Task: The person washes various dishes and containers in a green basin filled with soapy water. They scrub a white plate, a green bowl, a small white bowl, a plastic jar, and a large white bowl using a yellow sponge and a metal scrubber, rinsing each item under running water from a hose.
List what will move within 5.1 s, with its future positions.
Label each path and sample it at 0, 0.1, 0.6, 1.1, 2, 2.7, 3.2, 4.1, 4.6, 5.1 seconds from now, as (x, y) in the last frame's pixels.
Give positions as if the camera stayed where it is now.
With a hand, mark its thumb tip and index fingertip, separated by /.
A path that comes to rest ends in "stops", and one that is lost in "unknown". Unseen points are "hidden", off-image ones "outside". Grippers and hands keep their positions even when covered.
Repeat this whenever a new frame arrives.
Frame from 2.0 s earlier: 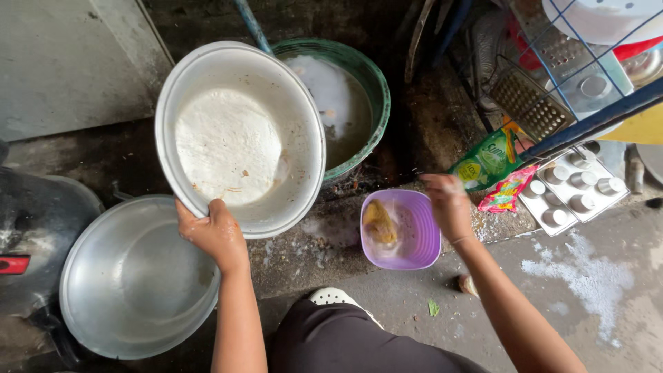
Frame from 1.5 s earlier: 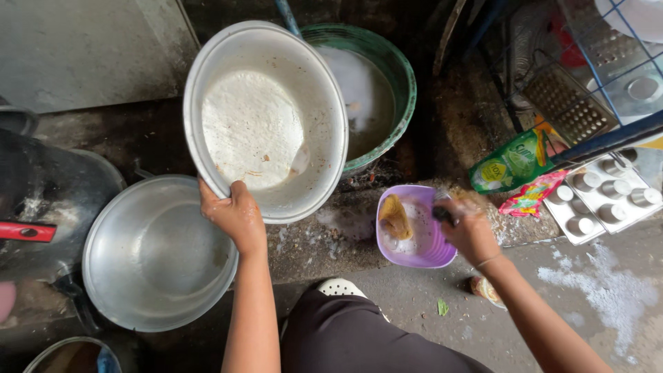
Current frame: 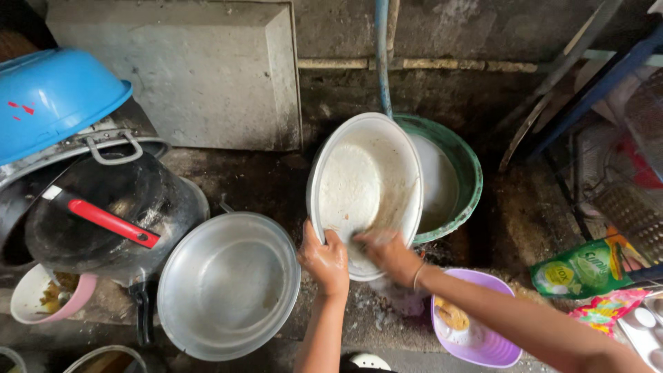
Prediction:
whitish aluminum bowl: (365, 195) (358, 190) (358, 188) (357, 192) (359, 190) (349, 185) (347, 194) (357, 191) (351, 191) (357, 195)
steel wool scrubber: (359, 242) (354, 254) (379, 236) (395, 218) (350, 244) (372, 233) (376, 233) (359, 226) (325, 216) (332, 156)
left hand: (321, 230)/(312, 216) (319, 229)/(311, 217) (318, 232)/(311, 220) (318, 234)/(311, 217) (319, 232)/(314, 219) (317, 233)/(306, 217) (305, 216)/(293, 204) (317, 232)/(312, 217) (316, 239)/(310, 223) (318, 239)/(317, 233)
right hand: (364, 250)/(356, 233) (364, 262)/(350, 246) (395, 248)/(376, 231) (415, 234)/(392, 214) (364, 249)/(347, 240) (393, 244)/(370, 230) (399, 246)/(367, 242) (361, 242)/(361, 225) (344, 218)/(335, 216) (331, 162)/(324, 156)

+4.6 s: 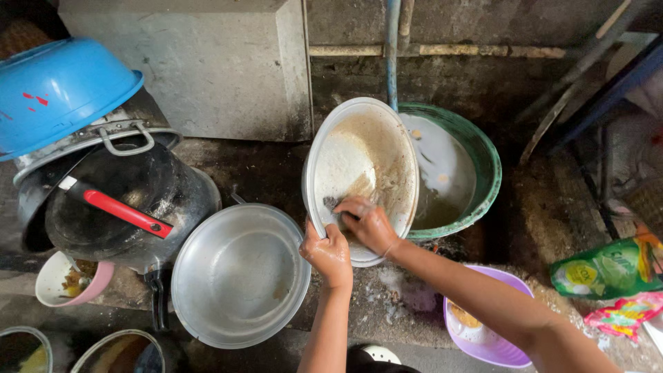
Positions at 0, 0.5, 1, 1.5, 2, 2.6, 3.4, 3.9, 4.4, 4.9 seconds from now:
whitish aluminum bowl: (362, 180) (367, 184) (358, 177) (362, 178) (364, 178) (370, 183) (362, 176) (356, 179) (434, 169) (452, 179)
steel wool scrubber: (335, 204) (343, 143) (356, 237) (374, 210) (390, 185) (370, 131) (383, 190) (386, 221) (428, 171) (471, 110)
left hand: (325, 228)/(320, 211) (328, 227)/(327, 221) (322, 220)/(317, 205) (325, 223)/(319, 206) (326, 223)/(319, 205) (326, 211)/(314, 177) (330, 225)/(309, 196) (373, 217)/(347, 178) (414, 166)/(408, 172) (428, 189)/(417, 203)
right hand: (354, 207)/(345, 205) (342, 150)/(335, 144) (365, 255)/(351, 240) (396, 226)/(378, 216) (415, 199)/(390, 189) (395, 141)/(375, 136) (391, 212)/(378, 196) (390, 246)/(371, 228) (441, 173)/(441, 159) (469, 119)/(467, 107)

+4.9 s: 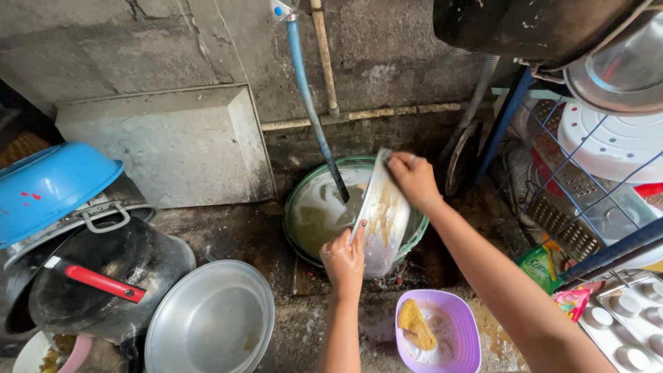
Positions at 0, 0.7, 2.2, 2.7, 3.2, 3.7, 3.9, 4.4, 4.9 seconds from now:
whitish aluminum bowl: (381, 214) (354, 210) (336, 208) (303, 193) (345, 202) (361, 204) (354, 204) (365, 211) (338, 207)
steel wool scrubber: (386, 159) (413, 170) (356, 192) (481, 278) hidden hidden hidden hidden hidden
left hand: (361, 225)/(356, 238) (304, 227)/(321, 229) (318, 219)/(330, 229) (282, 216)/(292, 212) (358, 226)/(354, 232) (350, 251)/(352, 252) (354, 251)/(356, 252) (346, 247)/(343, 237) (326, 252)/(322, 259)
right hand: (386, 166)/(384, 156) (413, 178)/(406, 173) (369, 206)/(355, 189) (485, 288)/(486, 271) (390, 249)/(375, 224) (390, 229)/(384, 219) (373, 245)/(369, 241) (340, 250)/(337, 243) (358, 259)/(355, 251)

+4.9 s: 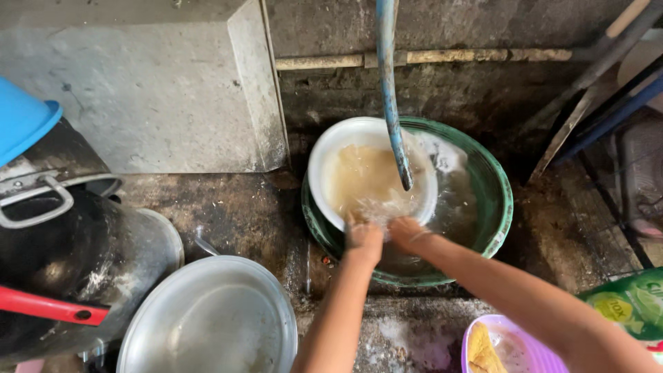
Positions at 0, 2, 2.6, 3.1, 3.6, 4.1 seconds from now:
whitish aluminum bowl: (372, 176) (317, 140) (449, 196) (484, 227) (474, 222) (490, 222)
steel wool scrubber: hidden outside outside (616, 302) (431, 226) (533, 167)
left hand: (358, 237)/(352, 245) (325, 177)/(323, 138) (393, 262)/(370, 235) (418, 265)/(404, 218) (403, 250)/(398, 210) (415, 253)/(409, 206)
right hand: (394, 243)/(388, 231) (522, 278)/(506, 268) (634, 365)/(642, 346) (601, 317)/(606, 283) (404, 224)/(405, 213) (522, 172)/(509, 159)

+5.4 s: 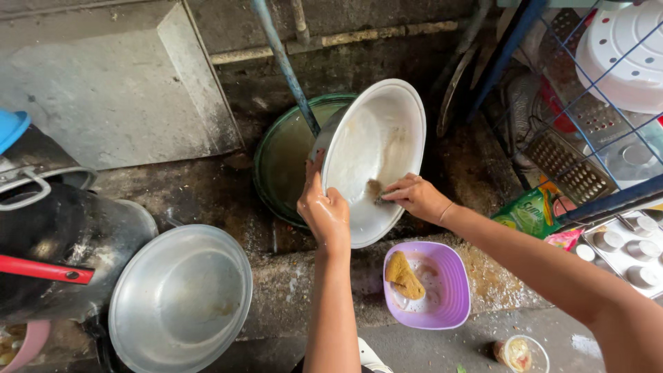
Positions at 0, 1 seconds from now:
steel wool scrubber: (381, 197) (402, 179)
right hand: (400, 192)/(384, 190) (409, 185)/(401, 179)

